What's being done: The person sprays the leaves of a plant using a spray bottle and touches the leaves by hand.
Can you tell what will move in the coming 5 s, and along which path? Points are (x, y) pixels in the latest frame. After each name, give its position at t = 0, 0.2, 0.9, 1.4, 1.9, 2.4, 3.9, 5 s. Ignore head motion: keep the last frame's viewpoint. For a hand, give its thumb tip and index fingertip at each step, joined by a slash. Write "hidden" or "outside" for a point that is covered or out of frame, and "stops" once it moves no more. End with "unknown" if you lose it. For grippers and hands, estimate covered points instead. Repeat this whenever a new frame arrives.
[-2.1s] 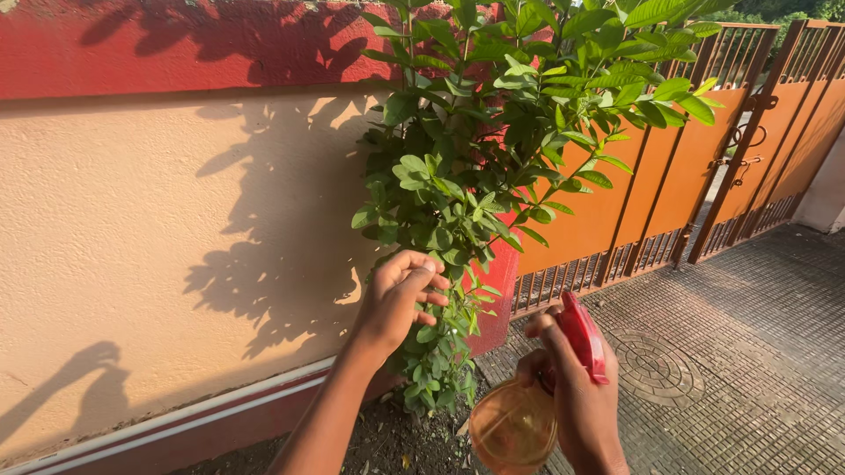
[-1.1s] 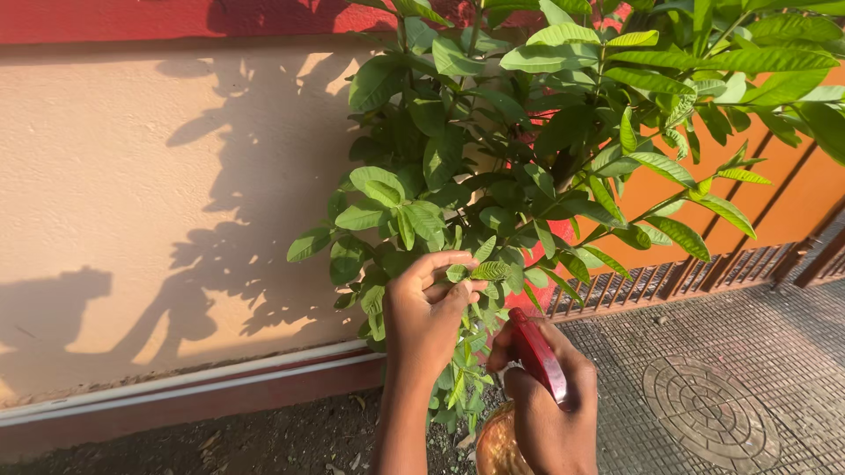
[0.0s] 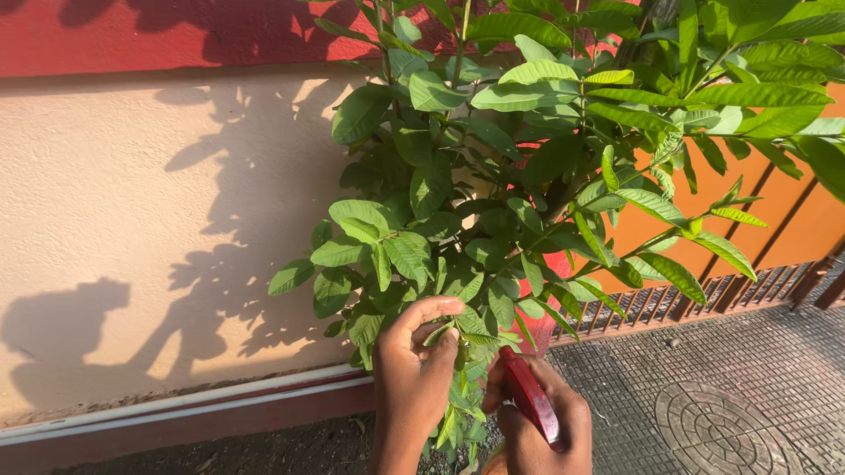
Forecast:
amber spray bottle with red trigger head: (526, 412) (528, 414) (523, 420) (540, 411) (524, 411) (491, 419) (465, 439) (461, 446)
left hand: (452, 335)/(456, 303) (446, 324)/(451, 297) (440, 315)/(469, 305) (427, 314)/(445, 291) (382, 310)/(404, 290) (397, 321)/(396, 319) (399, 361)/(406, 337) (434, 354)/(429, 339)
right hand: (506, 418)/(503, 366) (511, 429)/(507, 375) (509, 443)/(495, 408) (523, 433)/(534, 378) (500, 414)/(496, 386) (477, 438)/(464, 397) (449, 444)/(455, 393) (453, 408)/(463, 393)

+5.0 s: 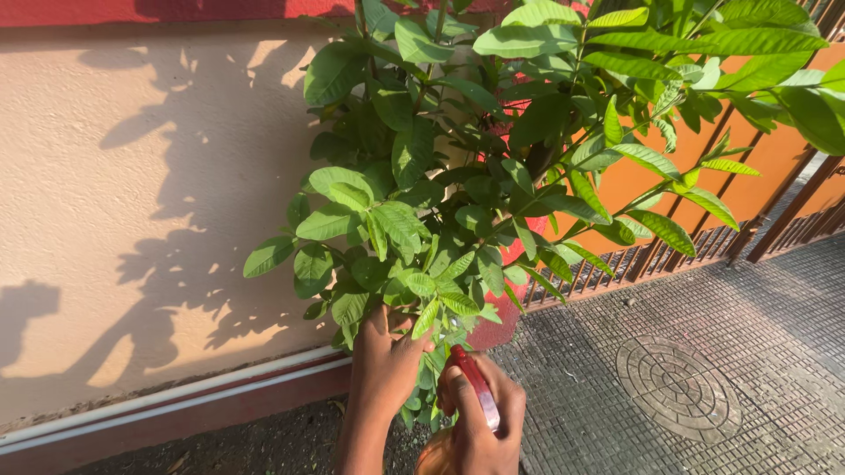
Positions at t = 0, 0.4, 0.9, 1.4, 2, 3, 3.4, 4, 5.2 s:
amber spray bottle with red trigger head: (465, 409) (458, 382) (484, 359) (471, 355) (444, 352) (403, 353) (406, 323) (380, 308) (285, 300)
left hand: (431, 323)/(424, 309) (421, 323)/(398, 295) (364, 280)/(344, 264) (351, 222)/(343, 195) (333, 273)/(301, 234) (386, 343)/(402, 310) (382, 323)/(401, 281) (348, 277)/(379, 250) (241, 329)/(320, 235)
right hand: (455, 374)/(463, 359) (438, 370)/(430, 372) (454, 346)/(453, 347) (443, 358)/(446, 334) (422, 374)/(421, 337) (381, 348)/(392, 329) (385, 328)/(400, 292) (370, 289)/(395, 273) (315, 246)/(343, 249)

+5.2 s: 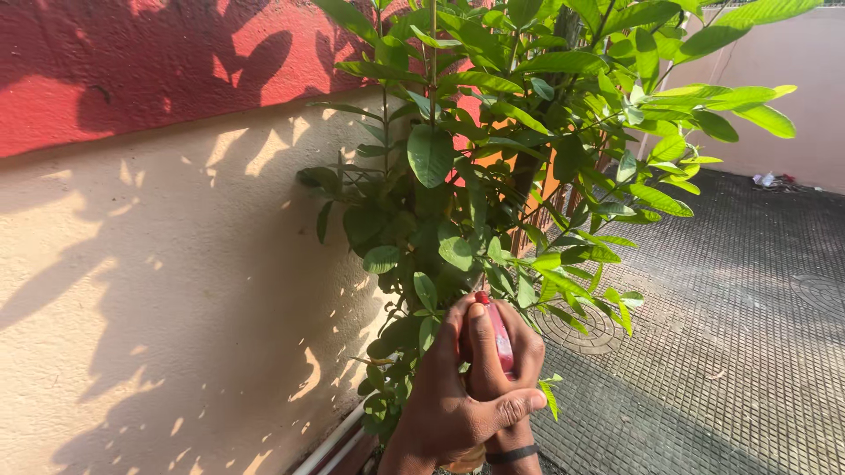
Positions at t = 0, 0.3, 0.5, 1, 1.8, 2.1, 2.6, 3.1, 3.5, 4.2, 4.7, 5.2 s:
amber spray bottle with red trigger head: (486, 369) (475, 352) (469, 333) (416, 326) (349, 237) (334, 182) (368, 119) (382, 97) (380, 76) (347, 12) (320, 15) (377, 64)
left hand: (528, 403)/(474, 300) (479, 378)/(462, 296) (432, 309)/(471, 292) (420, 287)/(429, 275) (367, 237)/(384, 207) (359, 181)/(374, 168) outside/(397, 9) outside outside outside outside outside
right hand: (477, 312)/(478, 306) (450, 312)/(465, 290) (430, 325)/(457, 275) (455, 357)/(444, 331) (440, 72)/(436, 31) (428, 74)/(416, 51) (436, 49)/(418, 39) outside outside outside outside outside

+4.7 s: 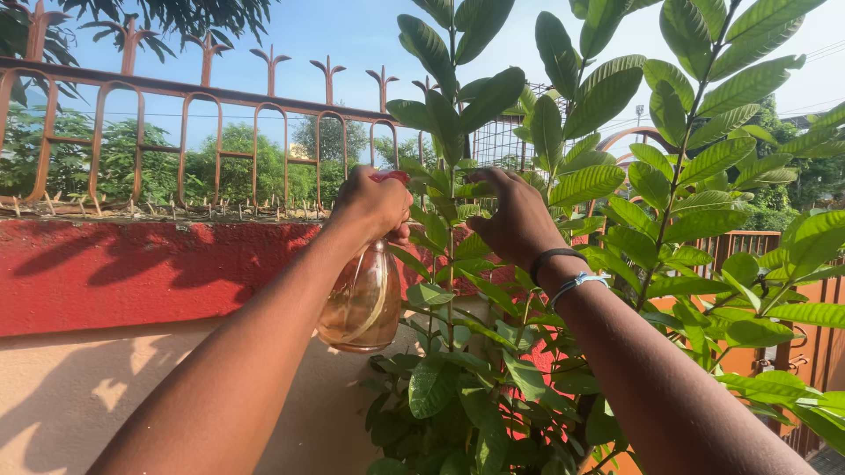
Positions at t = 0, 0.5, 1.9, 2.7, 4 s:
amber spray bottle with red trigger head: (364, 277) (397, 311) (488, 312) (480, 361) (642, 346)
left hand: (401, 191)/(404, 201) (437, 224)/(444, 233) (510, 225)/(522, 227) (500, 264)/(508, 267) (679, 216)/(612, 249)
right hand: (472, 223)/(474, 181) (500, 236)/(498, 202) (543, 277)/(547, 223) (527, 282)/(528, 229) (625, 292)/(628, 279)

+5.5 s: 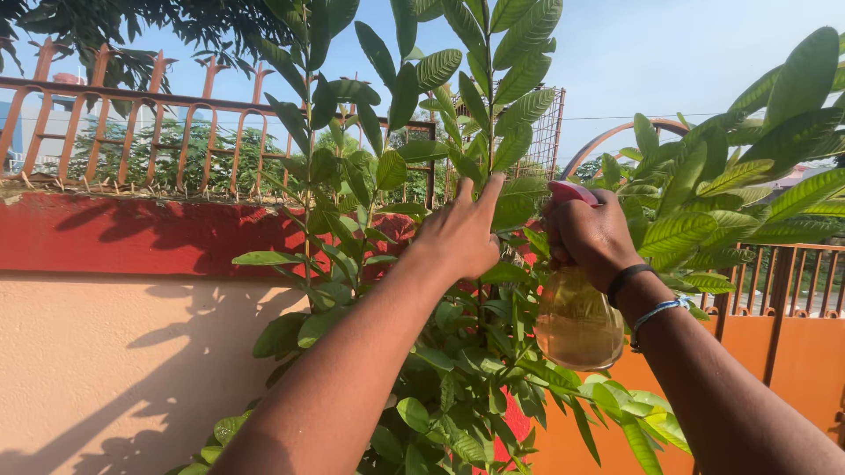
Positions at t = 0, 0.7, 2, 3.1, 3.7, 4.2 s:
amber spray bottle with red trigger head: (578, 293) (567, 279) (592, 442) outside outside outside
left hand: (485, 241)/(492, 170) (495, 234)/(500, 189) (495, 277)/(505, 259) (559, 322)/(542, 278) (503, 302)/(524, 277) (506, 303)/(522, 269)
right hand: (559, 211)/(547, 214) (556, 210)/(543, 197) (583, 362)/(574, 352) (610, 428)/(591, 403) (568, 428)/(568, 402) (568, 419)/(553, 395)

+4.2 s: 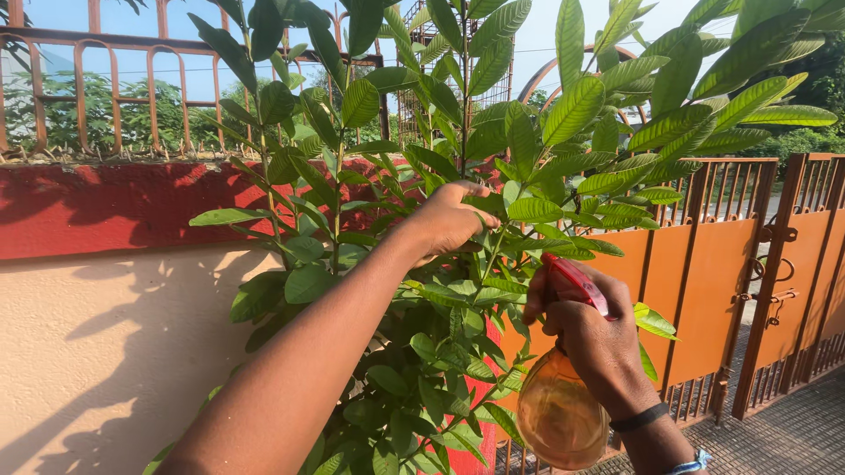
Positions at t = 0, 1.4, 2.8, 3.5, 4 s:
amber spray bottle with red trigger head: (565, 380) (626, 284) (590, 398) outside outside
left hand: (477, 226)/(487, 193) (547, 153)/(513, 100) (568, 301)/(558, 244) (483, 440)/(473, 395) (500, 418)/(486, 392)
right hand: (555, 316)/(538, 298) (614, 211)/(603, 185) (573, 380)/(536, 389) (574, 453)/(538, 459) outside

